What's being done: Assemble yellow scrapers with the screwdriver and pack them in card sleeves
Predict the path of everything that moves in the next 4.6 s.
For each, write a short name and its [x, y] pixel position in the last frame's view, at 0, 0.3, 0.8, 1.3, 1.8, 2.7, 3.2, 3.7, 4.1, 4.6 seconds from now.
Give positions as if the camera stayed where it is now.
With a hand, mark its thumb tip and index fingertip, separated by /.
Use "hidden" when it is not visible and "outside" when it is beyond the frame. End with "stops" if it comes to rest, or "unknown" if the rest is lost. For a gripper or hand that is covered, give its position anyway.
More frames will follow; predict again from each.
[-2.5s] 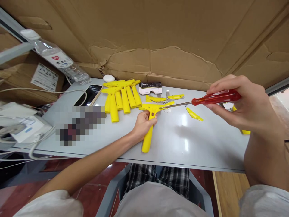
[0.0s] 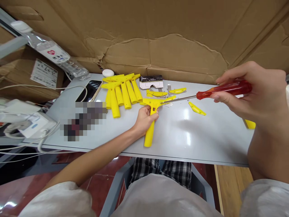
red-handled screwdriver: [207, 94] [206, 94] [204, 93] [204, 90] [205, 95] [201, 97] [241, 112] [225, 115] [215, 112] [209, 110]
yellow T-shaped scraper: [152, 120] [152, 119] [152, 119] [151, 120] [151, 119] [151, 119] [150, 126] [151, 137] [159, 130] [168, 127]
left hand: [160, 116]/[156, 112] [161, 115]/[157, 112] [160, 116]/[157, 112] [160, 116]/[157, 112] [160, 115]/[157, 112] [160, 116]/[157, 112] [166, 123]/[162, 124] [160, 132]/[165, 119] [166, 125]/[163, 125] [168, 116]/[165, 113]
right hand: [206, 98]/[215, 86] [210, 99]/[217, 82] [214, 99]/[214, 93] [215, 95]/[215, 87] [210, 102]/[212, 91] [205, 99]/[213, 95] [246, 115]/[255, 110] [226, 116]/[231, 114] [218, 115]/[222, 112] [212, 113]/[214, 109]

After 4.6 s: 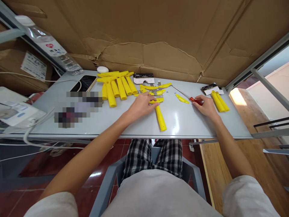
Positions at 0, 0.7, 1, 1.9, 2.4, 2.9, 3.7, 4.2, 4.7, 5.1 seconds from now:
left hand: [159, 103]/[156, 102] [150, 102]/[150, 99] [143, 94]/[145, 93] [144, 98]/[144, 99] [149, 96]/[149, 98] [157, 101]/[158, 101] [152, 101]/[155, 99] [152, 101]/[154, 99] [152, 101]/[154, 99] [149, 99]/[149, 96]
right hand: [193, 103]/[195, 100] [170, 97]/[168, 98] [176, 93]/[175, 94] [172, 96]/[172, 97] [170, 98]/[170, 99] [168, 99]/[168, 101] [171, 102]/[160, 102] [171, 100]/[161, 101] [171, 100]/[164, 102] [179, 94]/[174, 94]

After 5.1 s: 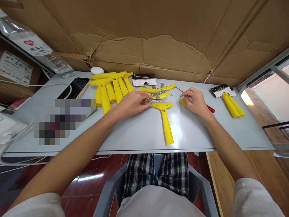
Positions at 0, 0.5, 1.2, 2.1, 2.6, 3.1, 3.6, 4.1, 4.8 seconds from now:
yellow T-shaped scraper: [166, 121] [166, 121] [156, 118] [154, 119] [155, 123] [155, 118] [155, 115] [157, 113] [153, 104]
left hand: [152, 104]/[151, 99] [147, 98]/[147, 97] [159, 127]/[156, 127] [155, 122]/[155, 110] [159, 127]/[160, 115] [154, 123]/[159, 112] [155, 120]/[160, 111] [155, 119]/[162, 110] [158, 98]/[155, 91]
right hand: [186, 97]/[180, 97] [195, 92]/[190, 92] [188, 96]/[183, 96] [184, 99]/[179, 100] [181, 100]/[176, 98] [180, 102]/[177, 100] [180, 100]/[178, 99] [182, 98]/[178, 96] [179, 95]/[175, 94]

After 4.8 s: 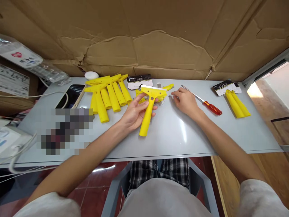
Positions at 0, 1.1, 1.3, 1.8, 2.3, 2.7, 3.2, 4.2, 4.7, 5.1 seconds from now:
red-handled screwdriver: [204, 102] [204, 102] [204, 102] [204, 102] [204, 102] [204, 102] [204, 102] [208, 95] [204, 89] [213, 70]
yellow T-shaped scraper: [149, 110] [156, 123] [156, 123] [157, 124] [157, 124] [157, 124] [156, 122] [155, 119] stops
left hand: [154, 103]/[150, 95] [162, 115]/[159, 108] [162, 115]/[160, 108] [164, 116]/[160, 110] [163, 116]/[160, 108] [164, 116]/[161, 108] [161, 115]/[160, 107] [156, 112]/[155, 105] stops
right hand: [177, 96]/[173, 95] [163, 106]/[165, 106] [162, 107]/[163, 106] [159, 108]/[160, 108] [160, 107]/[160, 108] [159, 107]/[160, 106] [168, 97]/[169, 99] [217, 104]/[218, 97] [213, 95]/[210, 90] [244, 62]/[239, 68]

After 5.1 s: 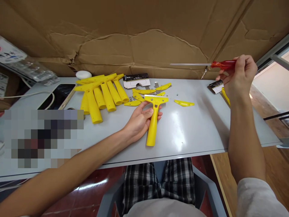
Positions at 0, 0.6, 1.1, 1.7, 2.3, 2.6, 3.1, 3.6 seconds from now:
red-handled screwdriver: [210, 64] [193, 83] [192, 84] [192, 84] [193, 83] [194, 83] [192, 84] [185, 67]
right hand: [239, 55]/[234, 63] [208, 69]/[215, 75] [207, 70]/[212, 75] [208, 69]/[213, 74] [207, 69]/[213, 74] [208, 68]/[215, 74] [207, 71]/[214, 75] [193, 38]/[212, 50]

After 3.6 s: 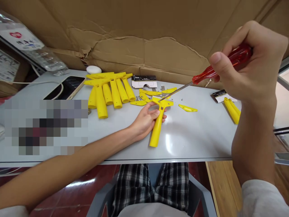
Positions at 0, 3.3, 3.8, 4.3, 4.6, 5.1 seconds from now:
right hand: [211, 52]/[225, 64] [199, 74]/[207, 59] unknown

